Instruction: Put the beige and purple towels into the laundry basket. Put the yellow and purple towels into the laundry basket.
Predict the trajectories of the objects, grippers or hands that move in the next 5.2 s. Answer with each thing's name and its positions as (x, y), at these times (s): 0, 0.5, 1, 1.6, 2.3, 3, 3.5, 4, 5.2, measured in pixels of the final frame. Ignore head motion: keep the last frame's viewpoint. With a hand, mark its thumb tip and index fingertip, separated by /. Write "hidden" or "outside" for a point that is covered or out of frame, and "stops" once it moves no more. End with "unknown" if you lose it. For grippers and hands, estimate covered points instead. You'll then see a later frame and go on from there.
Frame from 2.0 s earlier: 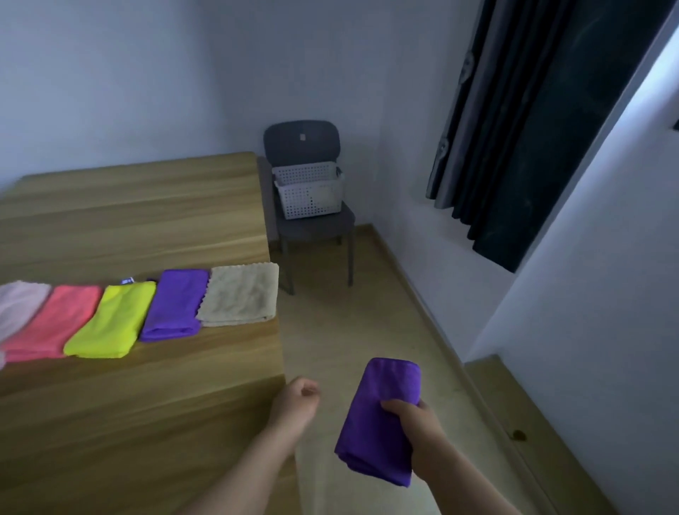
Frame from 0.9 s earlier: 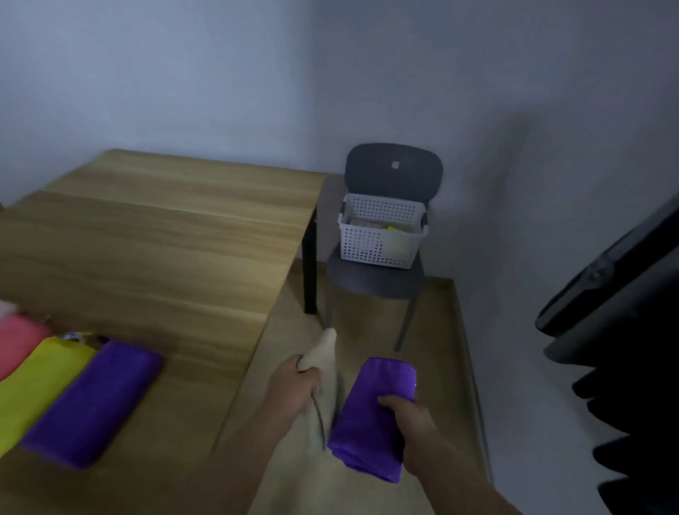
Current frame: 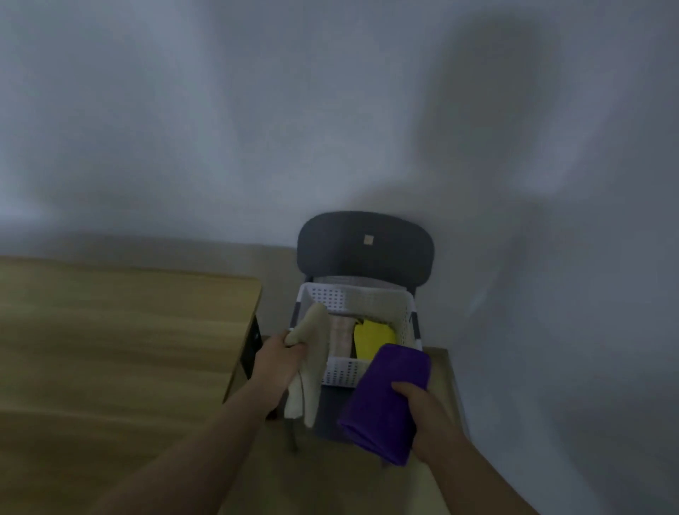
purple towel: (386, 402) (394, 329) (389, 328) (383, 338) (369, 334) (375, 338) (376, 332) (376, 332) hidden
beige towel: (309, 363) (326, 296) (333, 302) (338, 331) (334, 320) (336, 333) (336, 327) (336, 327) hidden
left hand: (301, 343)/(305, 341) (311, 290)/(312, 288) (343, 330)/(338, 306) (337, 361)/(333, 345) (352, 331)/(348, 322) (347, 353)/(341, 320) (348, 341)/(341, 318) (350, 334)/(347, 333) unknown
right hand: (382, 384)/(388, 385) (390, 317)/(393, 323) (385, 319)/(387, 326) (379, 331)/(383, 337) (364, 334)/(384, 315) (363, 353)/(363, 323) (372, 349)/(370, 325) (373, 353)/(371, 352) unknown

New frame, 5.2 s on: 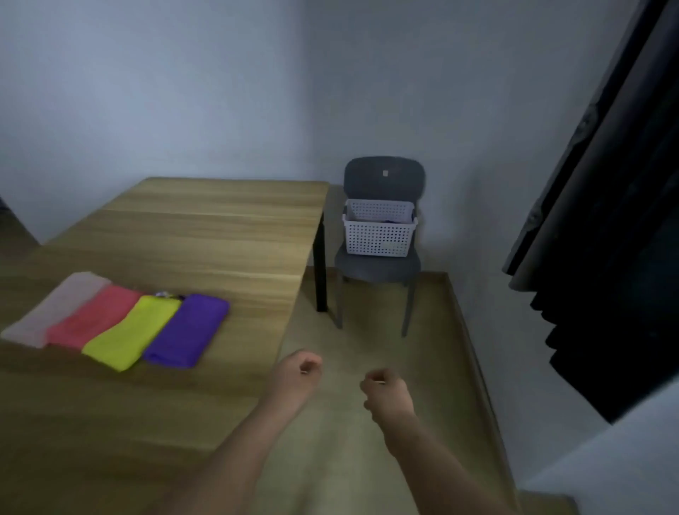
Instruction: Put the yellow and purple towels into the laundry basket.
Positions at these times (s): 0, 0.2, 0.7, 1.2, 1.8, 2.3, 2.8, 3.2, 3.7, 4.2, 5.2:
purple towel: (189, 330) (189, 330) (189, 330) (189, 330) (186, 391) (179, 401) (190, 425) (214, 486) outside outside (415, 251)
yellow towel: (134, 331) (134, 331) (134, 331) (134, 331) (135, 377) (130, 390) (128, 408) (147, 459) outside outside (374, 247)
left hand: (317, 369)/(326, 367) (253, 432)/(258, 430) (150, 462)/(157, 455) (102, 398)/(122, 364) (118, 373)/(123, 348) (135, 377)/(138, 376) (134, 397)/(145, 391) (152, 448)/(161, 435) outside outside (381, 230)/(369, 242)
right hand: (361, 384)/(362, 381) (309, 459)/(309, 453) (222, 493)/(218, 491) (138, 384)/(164, 343) (158, 395)/(192, 385) (154, 393)/(169, 392) (163, 418)/(187, 414) (194, 480)/(214, 469) outside outside (413, 242)/(417, 243)

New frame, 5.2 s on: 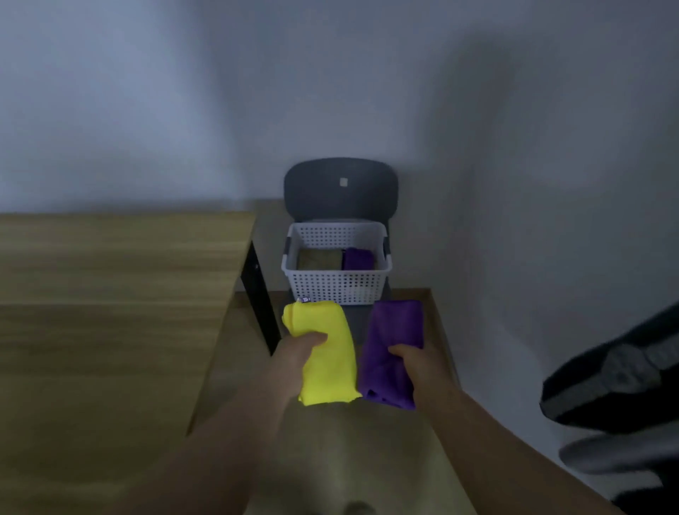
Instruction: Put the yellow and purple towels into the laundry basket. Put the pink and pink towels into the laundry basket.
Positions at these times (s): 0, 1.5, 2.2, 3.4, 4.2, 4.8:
purple towel: (392, 353) (349, 255) (346, 267) (338, 249) stops
yellow towel: (324, 353) (312, 270) (312, 253) stops
left hand: (332, 333)/(316, 337) (312, 261)/(302, 267) (329, 255)/(320, 244) (320, 237)/(320, 239) (309, 462)/(318, 468) unknown
right hand: (389, 350)/(395, 342) (344, 252)/(346, 254) (345, 260)/(352, 266) (351, 245)/(351, 243) (403, 489)/(402, 503) unknown

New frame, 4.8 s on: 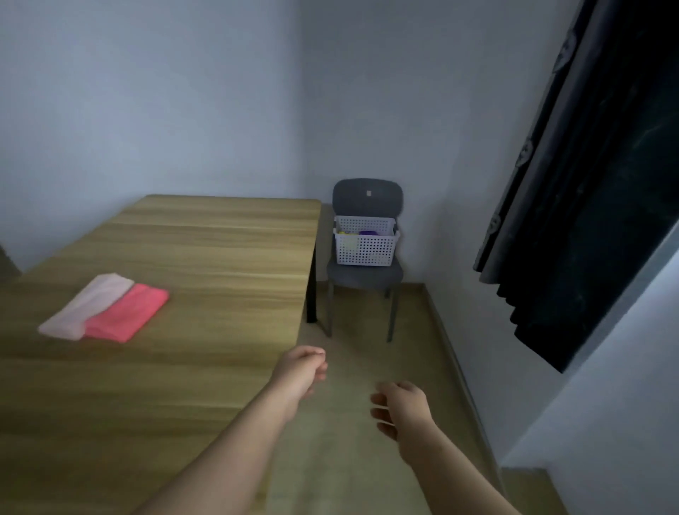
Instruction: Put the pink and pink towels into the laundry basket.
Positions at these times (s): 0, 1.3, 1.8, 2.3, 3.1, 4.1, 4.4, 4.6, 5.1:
coral pink towel: (127, 312) (127, 312) (127, 312) (123, 318) (65, 399) (26, 445) (58, 479) outside outside
pale pink towel: (86, 306) (86, 306) (85, 313) (103, 321) (48, 396) (44, 428) (96, 435) (164, 459) outside
left hand: (321, 354)/(327, 354) (22, 380)/(16, 381) (38, 329)/(45, 320) (74, 317)/(70, 322) (20, 372)/(38, 380) (31, 395)/(40, 405) (71, 416)/(93, 410) (137, 446)/(156, 431) outside
right hand: (378, 389)/(378, 392) (82, 408)/(73, 410) (112, 344)/(129, 343) (124, 333)/(135, 351) (65, 408)/(87, 418) (36, 435)/(66, 443) (78, 471)/(92, 474) outside outside

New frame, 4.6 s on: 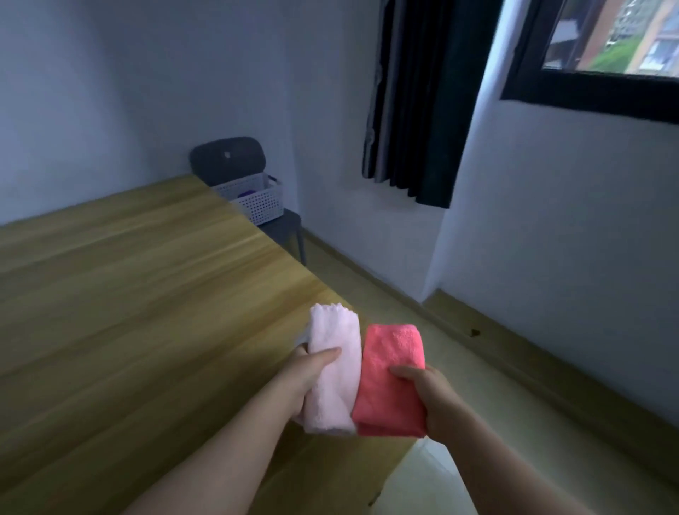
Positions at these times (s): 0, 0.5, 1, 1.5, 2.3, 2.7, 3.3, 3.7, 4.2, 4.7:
coral pink towel: (390, 380) (591, 311) (517, 224) (409, 170) (336, 148) (297, 149) (271, 169) (262, 175) (263, 187) (260, 190)
pale pink towel: (332, 368) (550, 294) (478, 220) (384, 168) (312, 146) (263, 150) (249, 165) (245, 180) (241, 176) (243, 190)
left hand: (342, 346)/(325, 347) (533, 286)/(521, 287) (470, 214)/(451, 223) (377, 163)/(365, 174) (306, 144)/(299, 155) (257, 147)/(250, 161) (247, 171)/(242, 182) (244, 190)/(240, 195) (249, 195)/(240, 186) (257, 204)/(245, 203)
right hand: (386, 373)/(391, 371) (580, 303)/(579, 304) (512, 222)/(512, 223) (405, 166)/(405, 168) (334, 145)/(331, 146) (298, 146)/(300, 153) (268, 168)/(271, 175) (265, 181)/(262, 181) (267, 195)/(266, 188) (265, 201)/(252, 196)

